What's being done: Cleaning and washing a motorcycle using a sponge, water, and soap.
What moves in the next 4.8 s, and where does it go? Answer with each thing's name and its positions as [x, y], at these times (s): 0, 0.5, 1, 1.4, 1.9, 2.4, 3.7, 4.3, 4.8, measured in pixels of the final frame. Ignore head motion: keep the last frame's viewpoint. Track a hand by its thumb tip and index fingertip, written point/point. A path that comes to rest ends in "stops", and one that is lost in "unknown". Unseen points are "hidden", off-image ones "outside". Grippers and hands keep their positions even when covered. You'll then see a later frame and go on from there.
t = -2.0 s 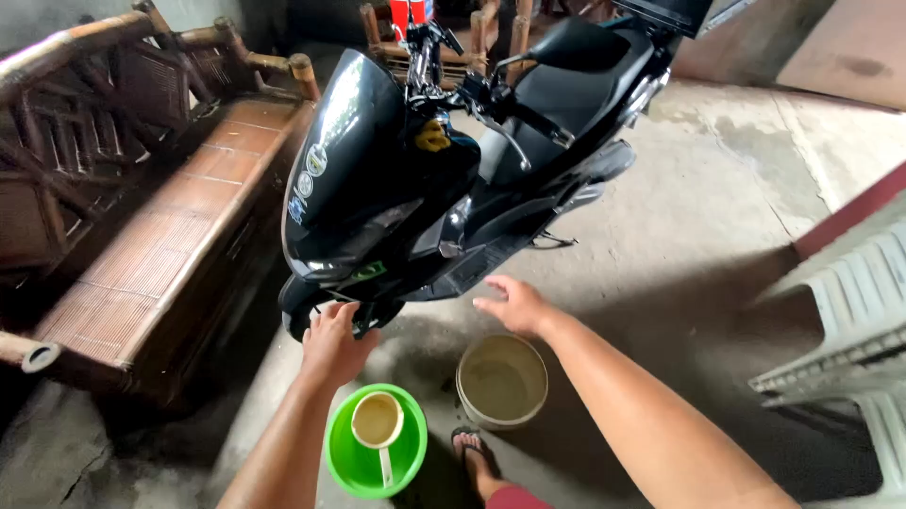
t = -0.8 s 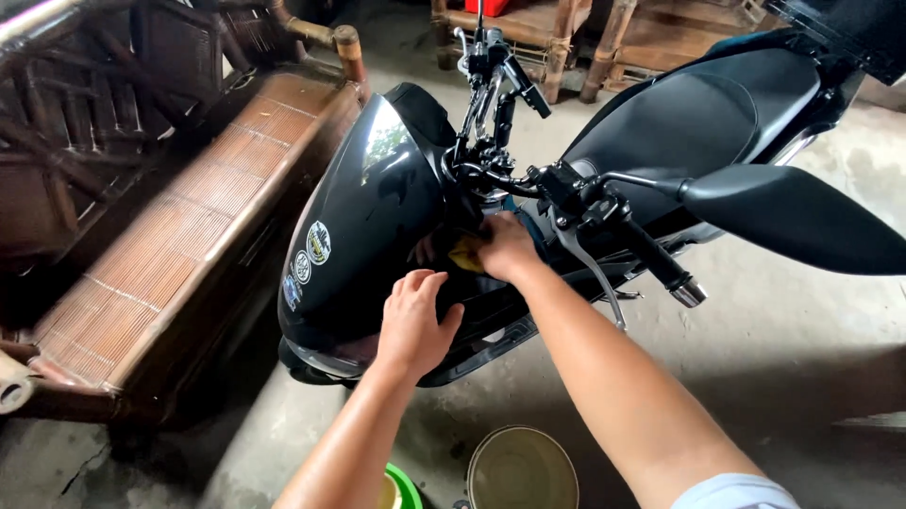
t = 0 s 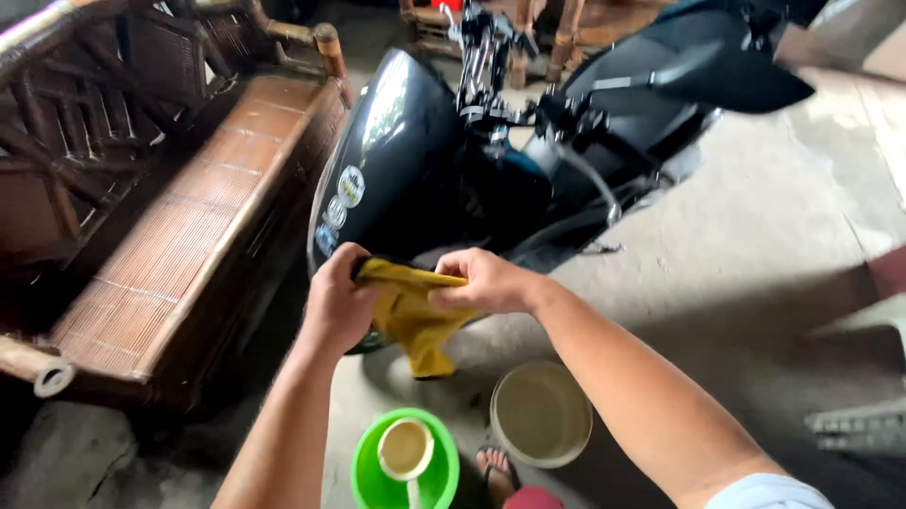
yellow and grey cloth: [416, 311] [374, 451] [442, 403] [441, 387] [447, 390] [450, 395] [365, 328] [486, 156] [398, 118]
cream plastic water dipper: [405, 448] [405, 448] [405, 448] [416, 428] [412, 435] [420, 444] [278, 327] [309, 171] [309, 107]
left hand: [380, 281]/[374, 264] [374, 374]/[366, 359] [412, 431]/[400, 426] [424, 457]/[401, 458] [422, 469]/[415, 470] [429, 462]/[424, 475] [277, 369]/[277, 392] [303, 205]/[306, 227] [304, 143]/[297, 159]
right hand: [433, 303]/[435, 296] [398, 396]/[383, 411] [448, 389]/[443, 403] [443, 389]/[441, 394] [454, 396]/[454, 405] [458, 400]/[458, 404] [376, 324]/[372, 313] [439, 200]/[457, 181] [369, 150]/[382, 123]

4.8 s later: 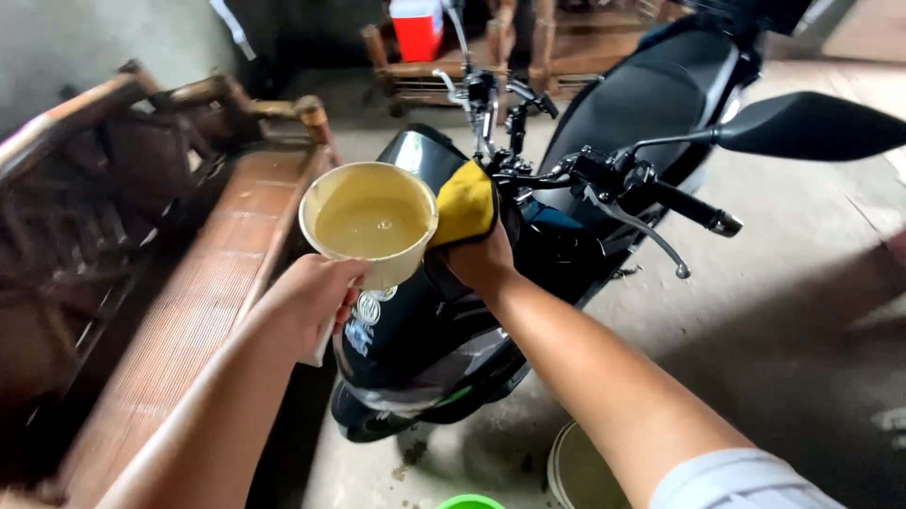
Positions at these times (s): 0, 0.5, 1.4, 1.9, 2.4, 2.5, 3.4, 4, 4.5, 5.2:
yellow and grey cloth: [464, 209] [434, 231] [396, 206] [416, 207] [462, 228] [430, 233] [408, 231] [461, 177] [425, 194] [424, 242]
cream plastic water dipper: [368, 222] [350, 181] [348, 145] [345, 141] [359, 153] [356, 153] [328, 173] [358, 139] [298, 183] [319, 187]
left hand: [365, 264]/[360, 286] [342, 221]/[330, 242] [347, 181]/[343, 194] [345, 177]/[342, 189] [353, 188]/[348, 207] [350, 191]/[347, 209] [319, 216]/[309, 240] [350, 181]/[352, 193] [295, 225]/[290, 244] [310, 232]/[298, 254]
right hand: [429, 247]/[436, 213] [408, 247]/[439, 202] [393, 223]/[394, 191] [420, 216]/[409, 178] [437, 277]/[436, 231] [411, 268]/[410, 222] [396, 235]/[392, 197] [426, 192]/[442, 153] [379, 238]/[395, 191] [387, 272]/[393, 226]

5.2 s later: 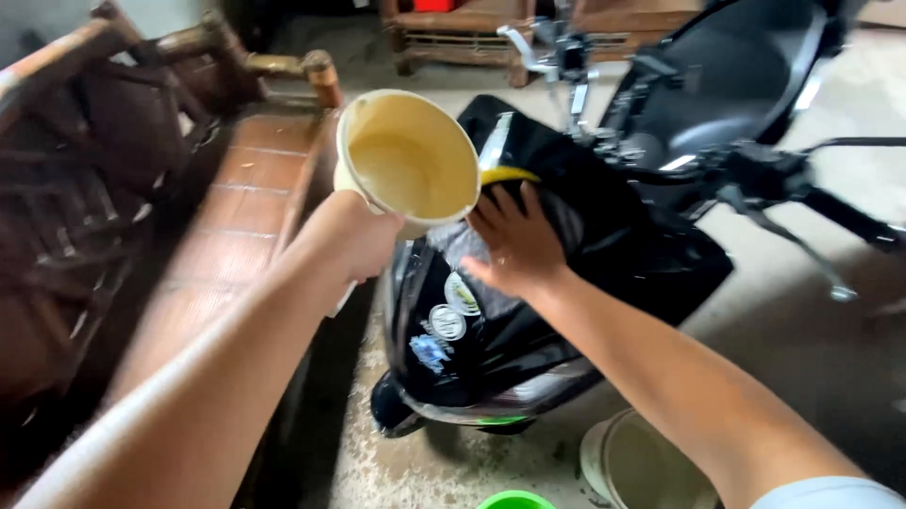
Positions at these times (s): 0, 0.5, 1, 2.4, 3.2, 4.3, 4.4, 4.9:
yellow and grey cloth: [512, 226] [575, 253] [489, 337] [604, 207] [574, 127] [598, 196] [606, 198] [598, 202]
cream plastic water dipper: [408, 160] [528, 131] [520, 197] [624, 94] [560, 133] [566, 62] [556, 62] [547, 81]
left hand: [400, 217]/[380, 243] [515, 184]/[513, 200] [524, 259]/[501, 265] [609, 171]/[584, 206] [564, 200]/[538, 226] [561, 133]/[543, 161] [555, 128]/[538, 153] [552, 139]/[526, 151]
right hand: [468, 260]/[473, 206] [582, 304]/[574, 265] [519, 367]/[495, 338] [600, 158]/[595, 165] [577, 160]/[577, 137] [579, 142]/[557, 161] [587, 138]/[562, 174] [608, 165]/[581, 175]

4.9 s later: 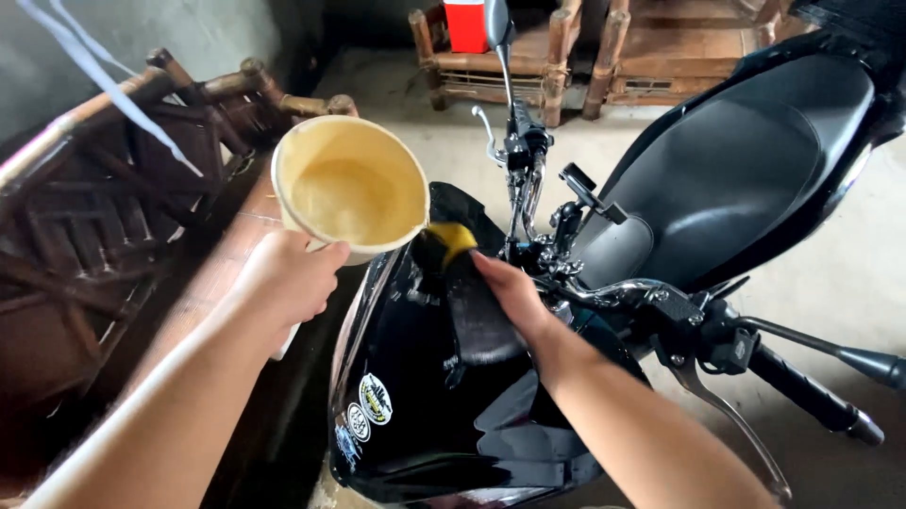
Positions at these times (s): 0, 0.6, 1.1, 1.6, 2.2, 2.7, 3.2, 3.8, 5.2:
yellow and grey cloth: [473, 290] [463, 223] [441, 215] [483, 258] [539, 317] [546, 352] [426, 278] hidden [407, 436]
cream plastic water dipper: [350, 187] [368, 181] [348, 184] [353, 196] [386, 216] [384, 235] [310, 205] [270, 267] [329, 414]
left hand: [345, 249]/[336, 253] [356, 241]/[350, 241] [347, 242]/[341, 243] [348, 261]/[343, 267] [376, 288]/[371, 280] [372, 304]/[352, 331] [306, 282]/[297, 287] [266, 329]/[254, 334] [316, 496]/[293, 507]
right hand: [483, 253]/[459, 260] [442, 254]/[440, 224] [422, 221]/[429, 195] [488, 350]/[478, 318] [521, 341]/[538, 297] [512, 343]/[510, 325] [388, 315]/[396, 266] [346, 370]/[348, 352] [414, 470]/[386, 457]

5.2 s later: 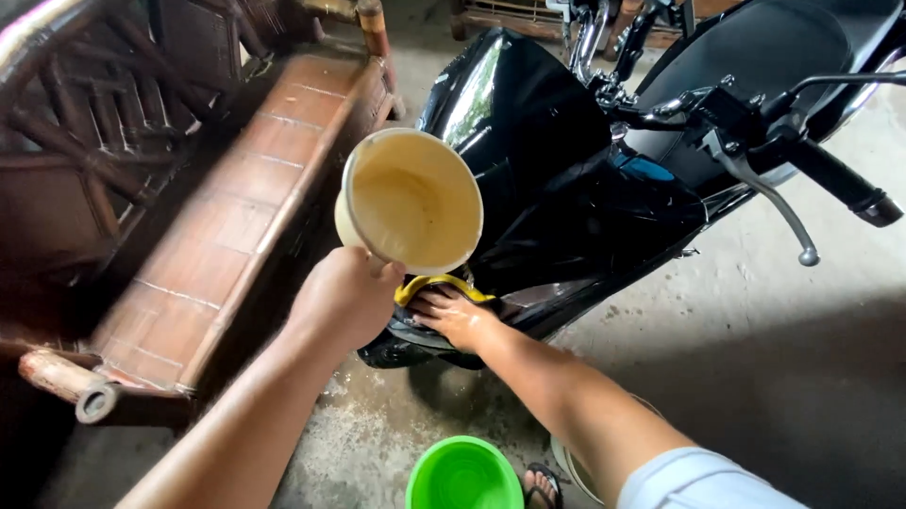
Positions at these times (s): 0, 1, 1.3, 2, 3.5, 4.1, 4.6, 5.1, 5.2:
yellow and grey cloth: [436, 300] [642, 227] [541, 238] [463, 147] [444, 113] [440, 94] [340, 245] [357, 197] [355, 188]
cream plastic water dipper: [409, 202] [543, 118] [542, 117] [307, 162] [340, 53] [341, 19] [325, 69] [305, 59] [307, 50]
left hand: [397, 267]/[370, 284] [530, 190]/[484, 205] [526, 191]/[483, 206] [295, 223]/[281, 241] [299, 96]/[294, 97] [295, 53]/[296, 57] [277, 95]/[277, 100] [261, 90]/[268, 94] [263, 83]/[269, 90]
right hand: [441, 329]/[416, 316] [599, 245]/[635, 214] [522, 296]/[511, 260] [426, 186]/[447, 141] [430, 129]/[436, 105] [397, 103]/[428, 78] [318, 261]/[332, 232] [352, 192]/[376, 173] [339, 201]/[364, 177]

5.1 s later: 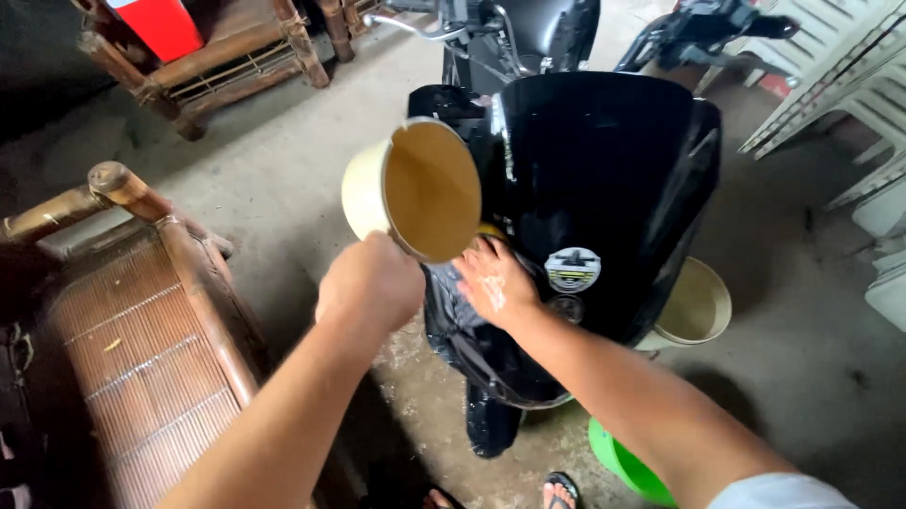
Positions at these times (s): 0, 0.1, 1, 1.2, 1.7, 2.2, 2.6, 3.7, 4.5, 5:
yellow and grey cloth: [470, 283] [478, 274] [498, 343] [483, 350] [540, 358] [569, 349] [591, 264] [672, 109] [645, 136] [619, 231]
cream plastic water dipper: [413, 191] [419, 178] [500, 264] [497, 276] [511, 314] [512, 301] [549, 168] outside outside [722, 24]
left hand: [405, 259]/[386, 263] [410, 248]/[394, 255] [511, 336]/[482, 350] [511, 349]/[491, 363] [521, 388]/[499, 398] [515, 388]/[485, 389] [533, 268]/[510, 285] [669, 15]/[632, 49] [694, 38]/[658, 57] [677, 124]/[667, 147]
right hand: [462, 284]/[461, 250] [479, 297]/[473, 257] [487, 359]/[467, 332] [507, 376]/[486, 357] [536, 378]/[543, 353] [585, 380]/[582, 356] [585, 319]/[581, 268] [640, 119]/[646, 101] [672, 121]/[657, 112] [596, 246]/[624, 216]

